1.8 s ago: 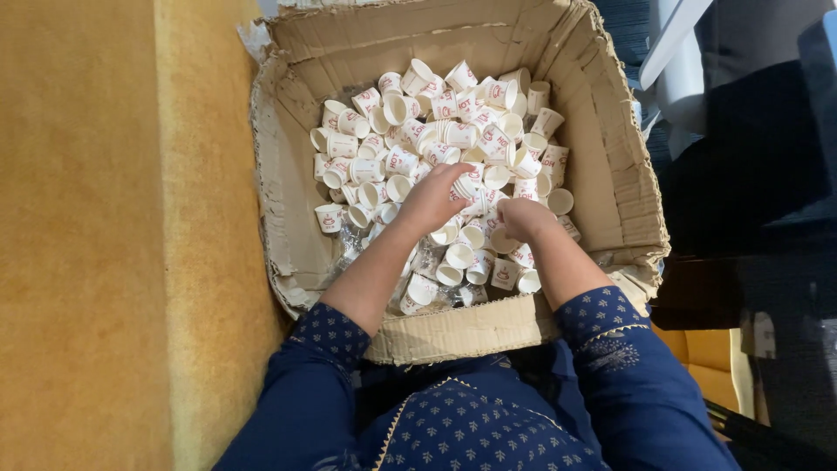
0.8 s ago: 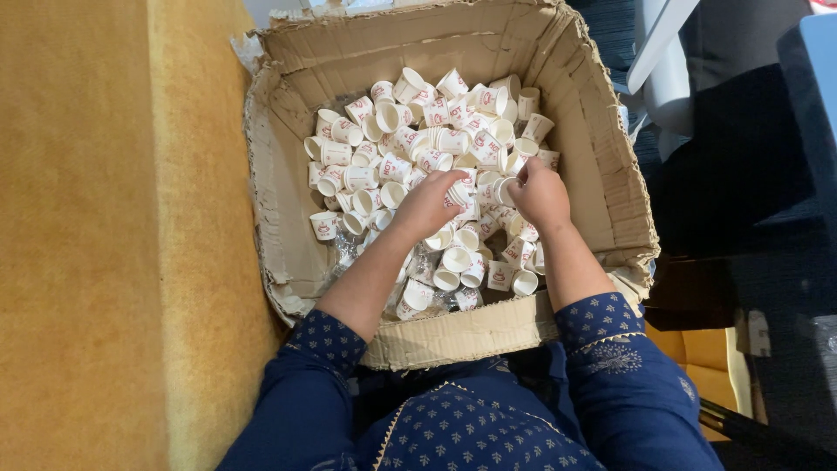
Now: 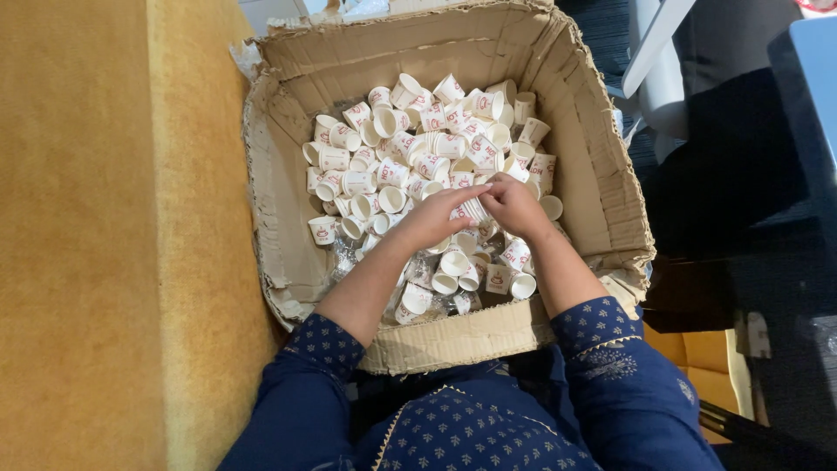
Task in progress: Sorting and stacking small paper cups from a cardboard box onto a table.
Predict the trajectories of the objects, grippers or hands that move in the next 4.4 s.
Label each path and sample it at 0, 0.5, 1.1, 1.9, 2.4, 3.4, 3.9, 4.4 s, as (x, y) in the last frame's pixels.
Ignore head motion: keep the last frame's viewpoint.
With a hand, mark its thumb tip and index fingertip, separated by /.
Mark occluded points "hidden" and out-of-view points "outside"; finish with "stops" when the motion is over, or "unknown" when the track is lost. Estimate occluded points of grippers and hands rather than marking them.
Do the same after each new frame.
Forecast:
stack of nested white paper cups: (471, 209) (462, 199) (462, 198) (446, 163) (447, 169) (517, 166) (517, 169) (488, 194)
white paper cup with red print: hidden (488, 191) (475, 177) hidden hidden hidden hidden hidden
white paper cup with red print: hidden hidden hidden (485, 184) (509, 137) hidden hidden hidden
left hand: (473, 224)/(484, 183) (466, 213)/(470, 180) (474, 216)/(462, 162) (459, 178)/(437, 142) (457, 185)/(441, 145) (439, 214)/(454, 206) (446, 248)/(452, 237) (449, 167)/(442, 138)
right hand: (485, 194)/(483, 194) (497, 210)/(495, 194) (491, 180)/(485, 168) (477, 192)/(483, 186) (515, 156)/(526, 135) (503, 175)/(527, 144) (501, 181)/(525, 146) (486, 208)/(500, 161)

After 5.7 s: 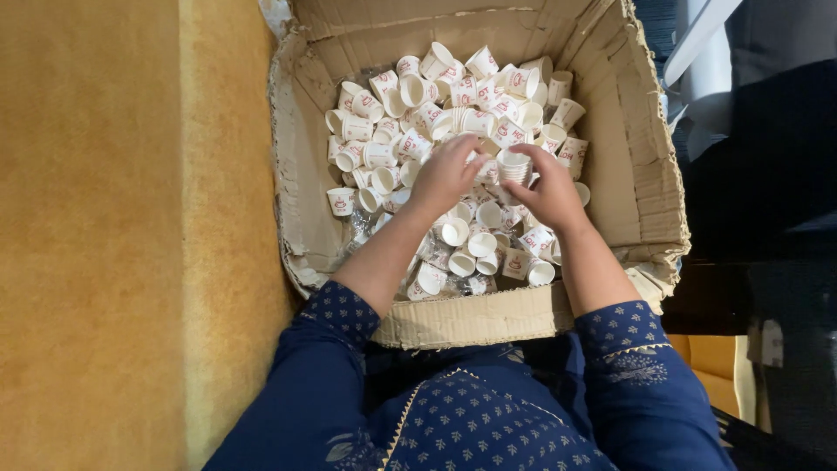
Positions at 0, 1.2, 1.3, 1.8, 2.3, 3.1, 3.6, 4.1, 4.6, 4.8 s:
stack of nested white paper cups: (514, 170) (509, 168) (509, 165) (496, 174) (502, 166) (522, 184) (517, 174) (509, 194) (510, 184) (539, 162)
white paper cup with red print: hidden hidden hidden hidden hidden hidden hidden (478, 161) (508, 168) hidden
left hand: (482, 163)/(477, 150) (455, 162)/(447, 151) (444, 168)/(439, 158) (454, 155)/(452, 147) (460, 161)/(462, 148) (486, 212)/(495, 205) (498, 166)/(505, 161) (487, 155)/(474, 154) (505, 166)/(501, 167) (499, 193)/(493, 193)
right hand: (503, 187)/(509, 151) (499, 189)/(508, 151) (504, 186)/(513, 148) (494, 201)/(498, 149) (492, 191)/(497, 153) (518, 185)/(526, 165) (526, 166)/(522, 147) (502, 205)/(512, 151) (503, 203)/(511, 148) (523, 172)/(541, 140)

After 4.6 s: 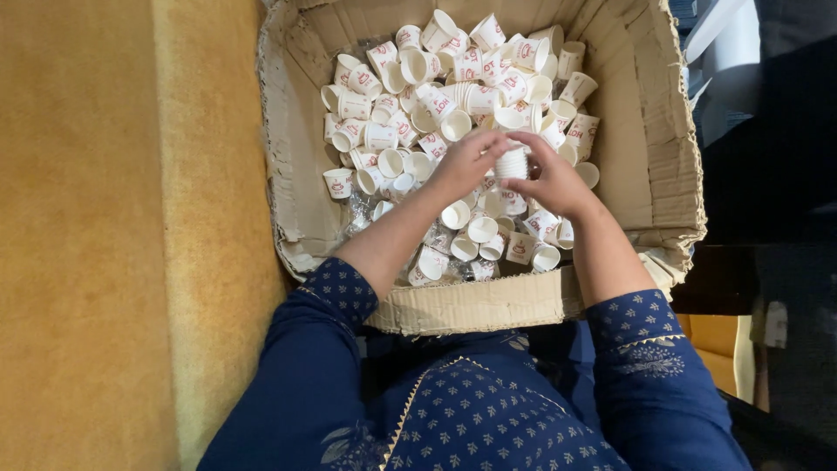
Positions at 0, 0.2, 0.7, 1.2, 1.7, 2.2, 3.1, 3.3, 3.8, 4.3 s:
stack of nested white paper cups: (511, 170) (542, 147) (539, 146) (520, 160) (510, 169) (527, 167) (538, 150) (539, 151) (525, 156) (510, 168)
white paper cup with red print: (455, 124) (455, 124) (455, 124) (455, 124) (455, 124) (455, 124) (455, 124) (458, 123) (472, 139) (500, 151)
left hand: (507, 151)/(502, 151) (500, 179)/(494, 179) (487, 151)/(486, 145) (492, 154)/(486, 148) (484, 151)/(487, 140) (492, 133)/(491, 130) (477, 172)/(484, 160) (473, 145)/(469, 133) (461, 127)/(462, 121) (491, 144)/(490, 139)
right hand: (504, 190)/(513, 132) (525, 157)/(545, 123) (529, 169)/(556, 119) (509, 187)/(511, 138) (508, 194)/(508, 148) (525, 184)/(520, 138) (530, 165)/(552, 115) (529, 165)/(553, 115) (520, 178)/(534, 123) (507, 195)/(505, 131)

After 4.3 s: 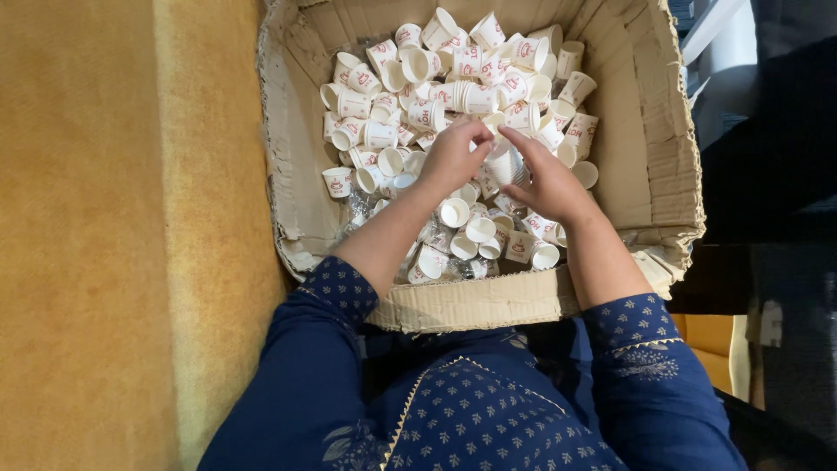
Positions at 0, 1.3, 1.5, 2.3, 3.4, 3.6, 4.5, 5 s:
stack of nested white paper cups: (507, 166) (540, 144) (538, 144) (504, 165) (503, 164) (508, 162) (505, 164) (494, 168)
left hand: (488, 143)/(486, 138) (470, 151)/(473, 142) (481, 153)/(476, 146) (492, 132)/(485, 121) (480, 136)/(473, 136) (485, 144)/(475, 144) (381, 115)/(369, 101) (493, 149)/(483, 135)
right hand: (504, 193)/(502, 129) (527, 160)/(553, 110) (526, 161)/(551, 110) (505, 197)/(513, 124) (503, 192)/(512, 132) (504, 189)/(525, 119) (503, 192)/(500, 134) (497, 201)/(498, 125)

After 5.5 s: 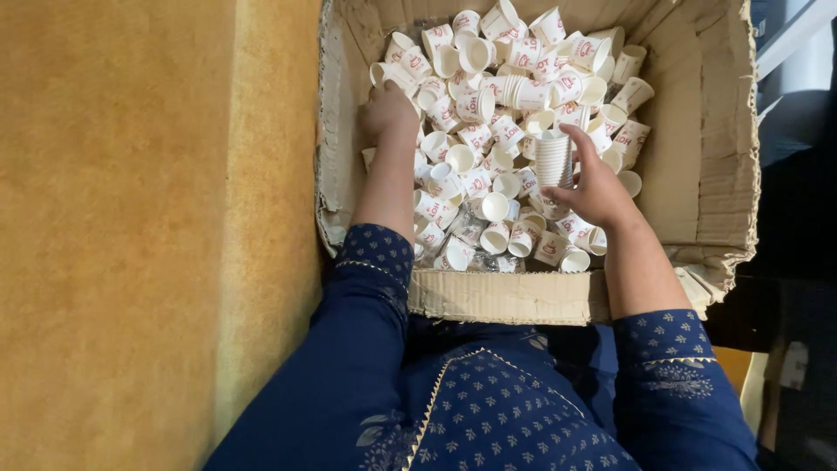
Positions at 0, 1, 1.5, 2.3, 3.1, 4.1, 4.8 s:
stack of nested white paper cups: (555, 166) (550, 169) (555, 164) (534, 174) (553, 166) (571, 156) (578, 156)
white paper cup with red print: hidden hidden hidden (516, 134) (556, 130) hidden hidden
left hand: (400, 102)/(389, 88) (541, 144)/(533, 142) (474, 116)/(477, 117) (533, 109)/(516, 115) (561, 135)/(559, 131) (489, 130)/(491, 125) (467, 158)/(466, 149)
right hand: (546, 196)/(564, 125) (546, 206)/(556, 130) (546, 197)/(575, 125) (534, 210)/(549, 134) (543, 201)/(573, 119) (556, 186)/(605, 111) (559, 185)/(608, 114)

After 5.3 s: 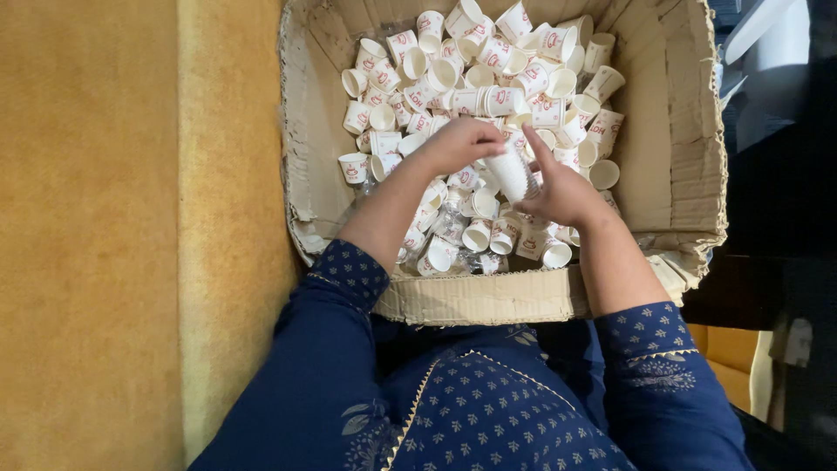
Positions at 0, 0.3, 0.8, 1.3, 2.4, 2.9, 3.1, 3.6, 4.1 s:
stack of nested white paper cups: (511, 174) (612, 113) (674, 116) (674, 118) (669, 134) (681, 140) (694, 143) (664, 142) (648, 143)
clear plastic sleeve: hidden hidden hidden hidden (578, 163) (587, 180) (583, 181) (564, 206) (554, 210)
left hand: (502, 147)/(499, 146) (552, 172)/(557, 149) (520, 156)/(515, 152) (524, 199)/(529, 188) (584, 143)/(563, 113) (576, 167)/(589, 160) (576, 167)/(586, 154) (574, 194)/(591, 149) (570, 189)/(584, 159)
right hand: (520, 208)/(528, 123) (577, 149)/(660, 90) (635, 139)/(753, 111) (632, 143)/(753, 110) (680, 145)/(693, 109) (687, 153)/(714, 118) (702, 160)/(731, 121) (650, 170)/(725, 111) (613, 168)/(728, 115)

